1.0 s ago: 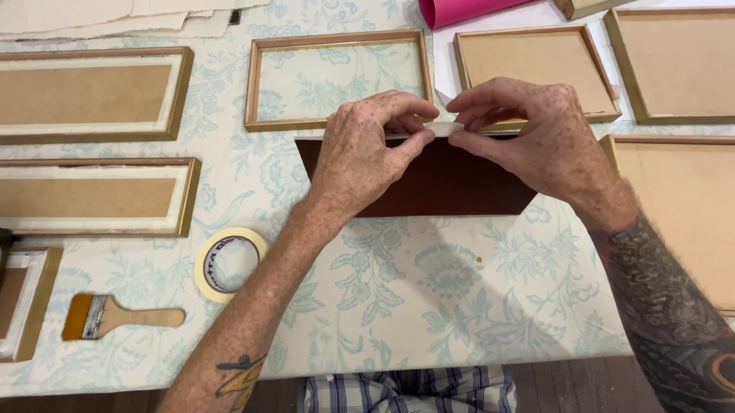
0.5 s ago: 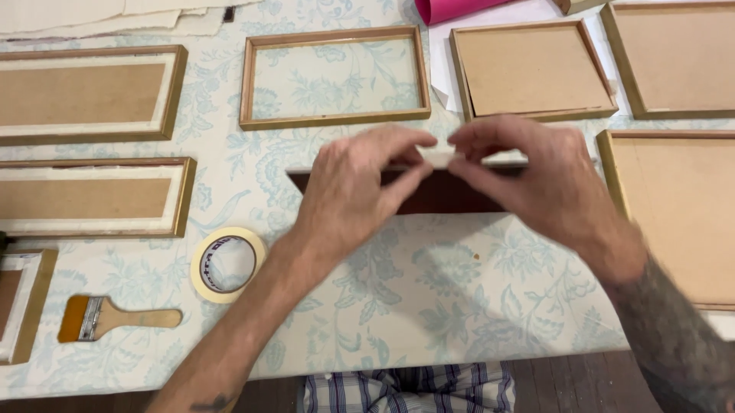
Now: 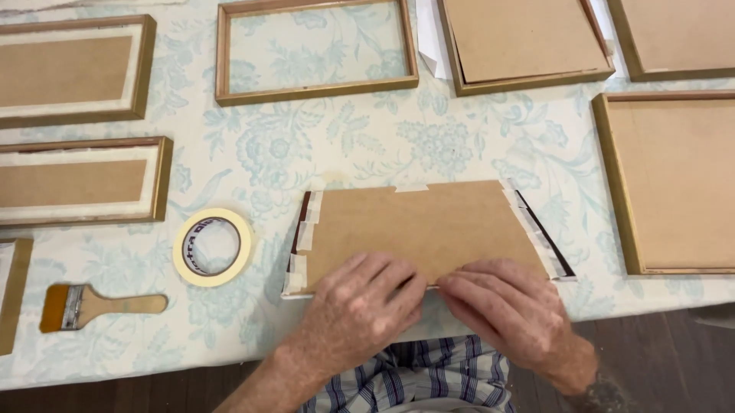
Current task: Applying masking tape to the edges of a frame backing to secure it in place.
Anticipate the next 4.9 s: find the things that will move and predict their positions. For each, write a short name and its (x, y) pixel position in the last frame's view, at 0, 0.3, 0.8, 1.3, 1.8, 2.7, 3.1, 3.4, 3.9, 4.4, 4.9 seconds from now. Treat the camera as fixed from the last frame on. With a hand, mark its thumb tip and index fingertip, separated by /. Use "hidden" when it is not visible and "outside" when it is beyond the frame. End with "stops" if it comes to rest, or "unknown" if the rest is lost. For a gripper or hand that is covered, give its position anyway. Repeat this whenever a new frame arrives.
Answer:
short strip of masking tape: (432, 287) (426, 310) (420, 308) (421, 305) stops
left hand: (423, 297)/(420, 279) (413, 303)/(416, 304) (411, 299)/(403, 310) (409, 298)/(404, 310) (410, 296)/(399, 313) (410, 299)/(401, 298) (408, 295)/(398, 299) (409, 297)/(401, 290) (412, 298)/(399, 290) (409, 292)/(398, 287) (406, 293)/(392, 296)
right hand: (439, 303)/(446, 281) (435, 326)/(437, 310) (430, 318)/(428, 300) (428, 310)/(427, 296) (425, 308)/(425, 296) (421, 298)/(427, 295) (422, 297)/(428, 294) (422, 295)/(429, 296) (425, 295)/(436, 304) (425, 298)/(440, 302) (428, 292)/(445, 296)

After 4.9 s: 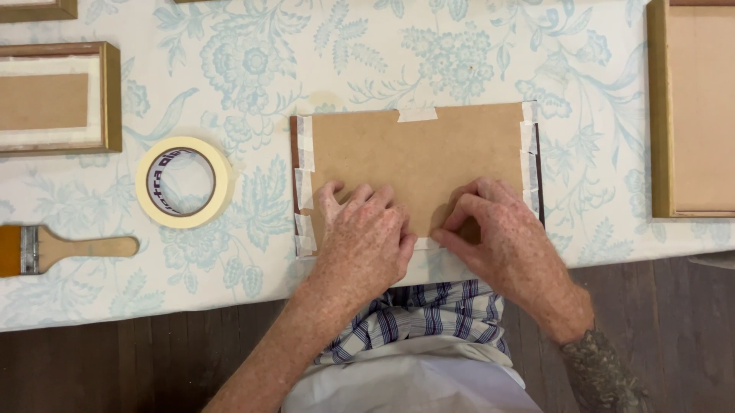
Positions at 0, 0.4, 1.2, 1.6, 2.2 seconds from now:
left hand: (409, 236)/(394, 240) (417, 241)/(397, 230) (410, 239)/(401, 228) (413, 260)/(403, 232) (422, 253)/(419, 229)
right hand: (434, 235)/(453, 239) (425, 248)/(449, 233) (438, 244)/(453, 224) (450, 208)/(439, 184) (431, 146)/(405, 114)

